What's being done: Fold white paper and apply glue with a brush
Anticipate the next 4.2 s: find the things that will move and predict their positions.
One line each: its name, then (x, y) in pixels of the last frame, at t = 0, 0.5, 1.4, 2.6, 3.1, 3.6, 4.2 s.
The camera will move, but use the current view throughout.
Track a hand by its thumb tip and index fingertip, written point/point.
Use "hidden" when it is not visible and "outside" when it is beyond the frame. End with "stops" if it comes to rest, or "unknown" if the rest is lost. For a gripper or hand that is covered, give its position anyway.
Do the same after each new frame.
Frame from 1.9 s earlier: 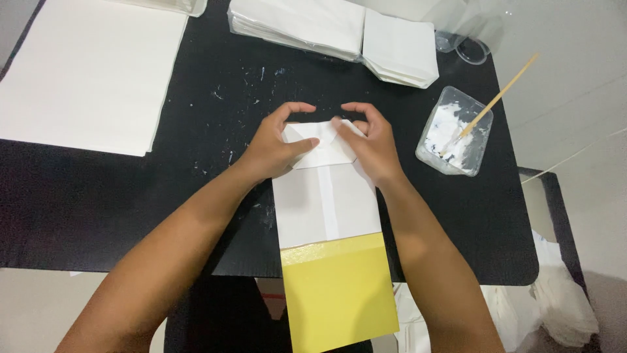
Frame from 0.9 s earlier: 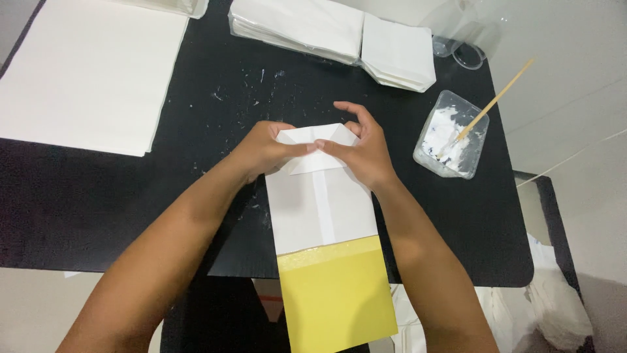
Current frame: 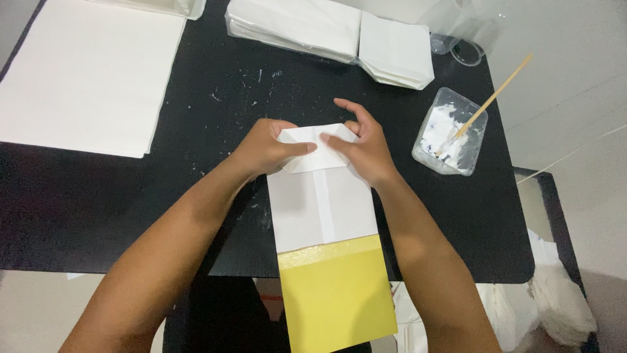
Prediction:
white paper bag with yellow card insert: (326, 234) (330, 225) (323, 220) (315, 217) stops
long wooden glue brush: (485, 105) (485, 105) (485, 105) (504, 99) (542, 84) (551, 81) (549, 80)
left hand: (313, 150)/(308, 143) (318, 160)/(311, 137) (307, 155)/(312, 136) (305, 157)/(310, 134) stops
right hand: (325, 138)/(337, 104) (351, 115)/(356, 104) (335, 126)/(340, 111) (497, 104)/(498, 102) (514, 98)/(522, 96) (510, 100)/(519, 94) (496, 104)/(499, 101)

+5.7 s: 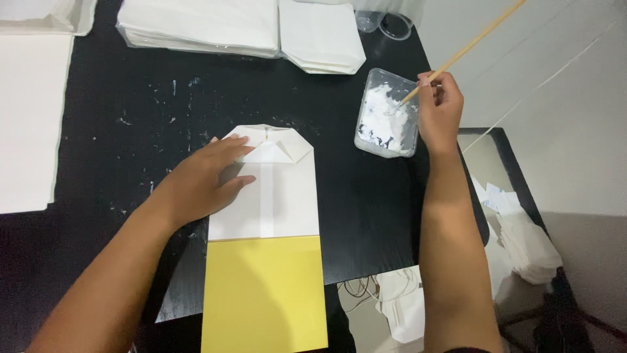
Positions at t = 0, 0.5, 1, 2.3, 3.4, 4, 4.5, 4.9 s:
long wooden glue brush: (460, 54) (458, 54) (457, 54) (458, 53) (463, 49) (468, 48) (489, 50) (474, 46)
left hand: (247, 180)/(249, 151) (248, 181)/(248, 151) (248, 180)/(248, 151) (246, 182)/(248, 152) (228, 169)/(230, 146) (229, 168)/(230, 145) (236, 170)/(238, 145) (238, 175)/(240, 150)
right hand: (424, 78)/(419, 76) (422, 78)/(417, 76) (421, 78)/(416, 77) (420, 81)/(416, 80) (417, 80)/(413, 78) (422, 74)/(414, 72) (442, 70)/(433, 67) (428, 71)/(422, 70)

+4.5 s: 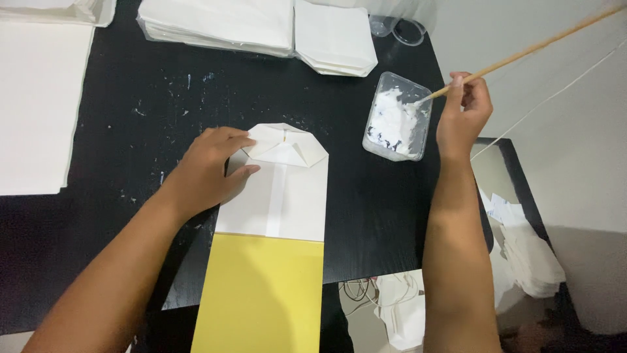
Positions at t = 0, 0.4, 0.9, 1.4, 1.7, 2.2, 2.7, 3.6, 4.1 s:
long wooden glue brush: (509, 60) (494, 55) (511, 63) (438, 79) (396, 105) (367, 125) (363, 127) (366, 121) (367, 117)
left hand: (251, 166)/(254, 142) (253, 171)/(256, 147) (255, 172)/(260, 149) (253, 179)/(264, 166) (252, 185)/(261, 174) (251, 188)/(262, 176) (254, 192)/(265, 178) (244, 188)/(257, 176) (244, 187)/(257, 175)
right hand: (460, 77)/(452, 74) (446, 78)/(440, 77) (462, 74)/(457, 71) (390, 98)/(391, 84) (336, 126)/(338, 120) (312, 146)/(313, 140) (309, 150)/(308, 145) (314, 152)/(312, 144) (318, 151)/(316, 142)

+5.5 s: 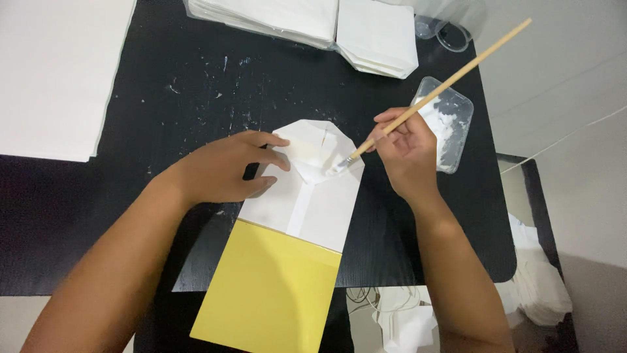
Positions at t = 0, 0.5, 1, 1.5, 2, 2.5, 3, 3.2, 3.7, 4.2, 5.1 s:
long wooden glue brush: (431, 96) (427, 100) (433, 94) (424, 100) (501, 90) (516, 95) (479, 98) stops
left hand: (271, 180)/(284, 169) (272, 180)/(286, 167) (272, 180)/(287, 168) (271, 180)/(286, 169) (271, 181)/(285, 170) (274, 174)/(282, 164) (275, 172)/(283, 163) (275, 173)/(283, 164) (274, 170)/(283, 163) (276, 170)/(284, 156) (293, 171)/(298, 144)
right hand: (374, 133)/(375, 121) (373, 132)/(373, 121) (374, 132)/(376, 119) (371, 135)/(371, 122) (437, 111)/(441, 92) (480, 105)/(492, 94) (457, 104)/(461, 98) (454, 104)/(459, 99) (455, 104)/(464, 102) (473, 100)/(487, 96) (482, 102)/(490, 98)

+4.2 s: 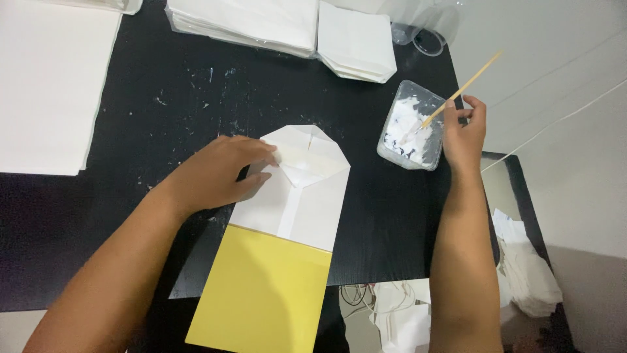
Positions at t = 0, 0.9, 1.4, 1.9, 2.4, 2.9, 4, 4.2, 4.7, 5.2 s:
left hand: (267, 177)/(275, 163) (284, 177)/(288, 151) (275, 176)/(283, 154) (277, 172)/(283, 155) (279, 158)/(283, 140) (282, 159)/(286, 149) (276, 174)/(272, 163) (269, 168)/(265, 162) (269, 166)/(267, 159) (274, 167)/(270, 151)
right hand: (452, 103)/(466, 99) (461, 104)/(468, 100) (461, 99)/(478, 83) (452, 98)/(465, 82) (421, 109)/(442, 80) (302, 183)/(297, 162) (297, 172)/(290, 146) (310, 170)/(306, 159) (319, 167)/(323, 163) (506, 100)/(498, 100)

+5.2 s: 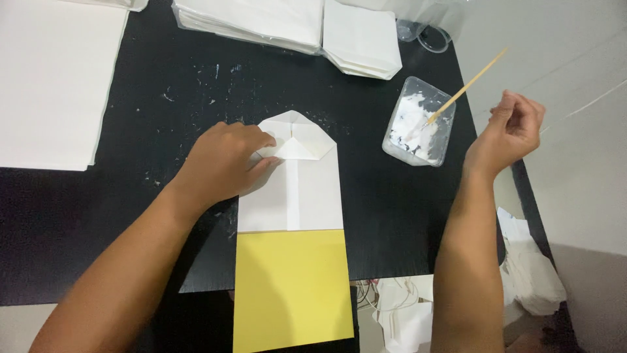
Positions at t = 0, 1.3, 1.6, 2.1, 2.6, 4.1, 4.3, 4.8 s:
long wooden glue brush: (458, 95) (460, 94) (472, 93) (523, 77) (505, 79) (517, 74) (509, 75) (516, 92)
left hand: (275, 163)/(271, 147) (291, 178)/(293, 150) (286, 169)/(286, 144) (281, 165)/(279, 139) (281, 161)/(277, 132) (298, 165)/(303, 134) (298, 165)/(302, 134) (306, 181)/(311, 148)
right hand: (508, 95)/(500, 95) (469, 104)/(457, 89) (475, 101)/(471, 87) (482, 100)/(500, 82) (471, 100)/(484, 87) (477, 94)/(489, 87) (474, 95)/(484, 86) (489, 99)/(516, 96)

